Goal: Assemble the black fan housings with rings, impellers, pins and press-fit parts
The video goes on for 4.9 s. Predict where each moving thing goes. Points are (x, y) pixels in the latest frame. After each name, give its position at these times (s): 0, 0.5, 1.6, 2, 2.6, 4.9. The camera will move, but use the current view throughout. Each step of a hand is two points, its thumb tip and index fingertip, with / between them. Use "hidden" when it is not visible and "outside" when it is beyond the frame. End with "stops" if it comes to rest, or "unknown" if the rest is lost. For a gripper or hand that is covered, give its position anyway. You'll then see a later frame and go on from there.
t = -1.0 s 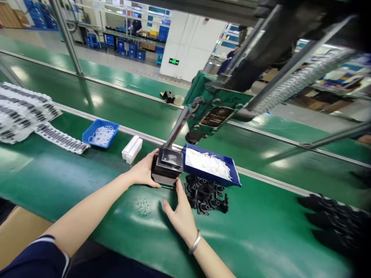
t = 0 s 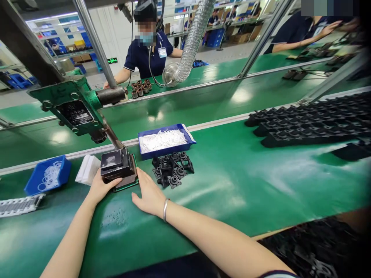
left hand: (122, 179)/(114, 167) (121, 178)/(113, 167) (118, 175)/(106, 154) (118, 175)/(107, 156) (117, 175)/(107, 156) outside
right hand: (133, 195)/(137, 169) (138, 202)/(136, 174) (138, 198)/(136, 174) stops

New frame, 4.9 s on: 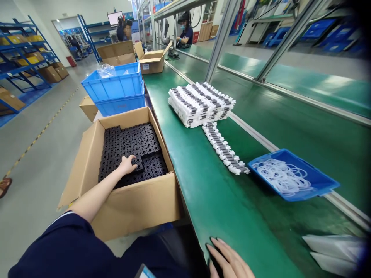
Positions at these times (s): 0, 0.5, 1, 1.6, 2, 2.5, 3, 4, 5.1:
batch of black fan housings: (134, 163) (136, 164) (126, 161) (192, 233) outside outside outside outside outside
left hand: (136, 163)/(134, 159) (140, 162)/(138, 159) (130, 154)/(130, 153) unknown

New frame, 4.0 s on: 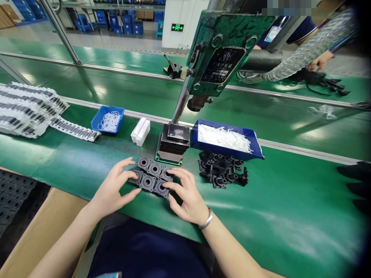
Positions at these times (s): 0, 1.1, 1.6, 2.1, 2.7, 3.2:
batch of black fan housings: (152, 176) (150, 177) (150, 177) (150, 176) (162, 175) (162, 175)
left hand: (136, 185)/(136, 179) (136, 186)/(136, 171) (130, 185)/(133, 177) (139, 190)/(141, 156) (157, 196)/(158, 158) (158, 194)/(160, 157)
right hand: (172, 195)/(164, 187) (163, 200)/(162, 190) (164, 201)/(163, 189) (161, 198)/(173, 173) (166, 196)/(173, 160) (164, 194)/(170, 162)

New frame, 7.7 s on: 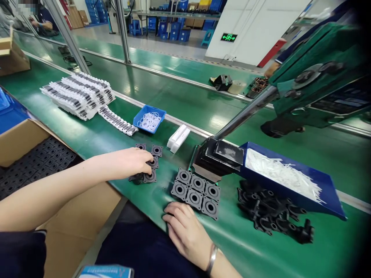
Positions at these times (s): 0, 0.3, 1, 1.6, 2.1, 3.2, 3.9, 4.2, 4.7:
batch of black fan housings: (146, 164) (147, 163) (145, 165) (145, 167) (145, 166) (145, 167) (141, 167) (135, 170) (146, 171)
left hand: (142, 168)/(149, 173) (138, 168)/(145, 168) (142, 192)/(151, 184) (134, 164)/(139, 155) (143, 147)/(146, 143) (145, 165)/(156, 151) (134, 155)/(142, 150) (128, 161)/(135, 153) (145, 165)/(149, 155)
right hand: (171, 223)/(163, 220) (171, 223)/(163, 220) (169, 225)/(160, 223) (166, 189)/(161, 178) (149, 162)/(150, 147) (159, 160)/(157, 148) (154, 178)/(153, 171) (141, 174)/(142, 167) (149, 185)/(150, 161)

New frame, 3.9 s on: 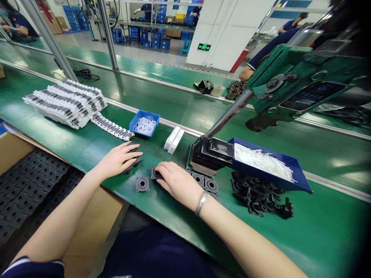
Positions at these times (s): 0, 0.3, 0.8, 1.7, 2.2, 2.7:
batch of black fan housings: (143, 171) (138, 175) (150, 174) (153, 173) (162, 175) (169, 178)
left hand: (135, 159)/(142, 154) (130, 166)/(135, 158) (147, 169)/(149, 159) (147, 188)/(149, 153) (165, 190)/(173, 163) (171, 193)/(180, 166)
right hand: (158, 181)/(156, 173) (145, 178)/(145, 171) (153, 188)/(152, 164) (201, 194)/(206, 167) (212, 200)/(217, 175) (196, 203)/(200, 176)

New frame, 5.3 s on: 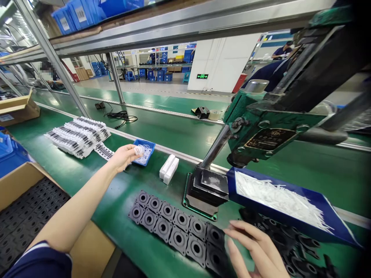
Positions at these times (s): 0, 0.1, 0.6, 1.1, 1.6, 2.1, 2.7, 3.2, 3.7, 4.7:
bunch of white rings: (139, 151) (141, 156) (151, 200) (141, 208) (116, 201) (133, 212) (129, 202) (135, 207) (133, 209) (148, 213)
single white ring: hidden hidden hidden (149, 215) (140, 200) (140, 197) (141, 197) (141, 197) (141, 197) hidden
single white ring: hidden hidden hidden hidden hidden hidden hidden (140, 199) (153, 202) hidden
left hand: (142, 149)/(140, 150) (143, 153)/(141, 154) (155, 200)/(152, 191) (142, 206)/(144, 199) (117, 200)/(119, 196) (131, 209)/(139, 207) (129, 203)/(134, 198) (136, 207)/(140, 198) (132, 208)/(139, 202) (147, 212)/(154, 205)
right hand: (226, 238)/(221, 229) (220, 235)/(216, 225) (155, 206)/(153, 201) (152, 212)/(150, 209) (140, 197)/(139, 199) (148, 200)/(140, 193) (142, 199)/(140, 193) (141, 197)/(145, 203) (156, 198)/(157, 199) (162, 213)/(160, 202)

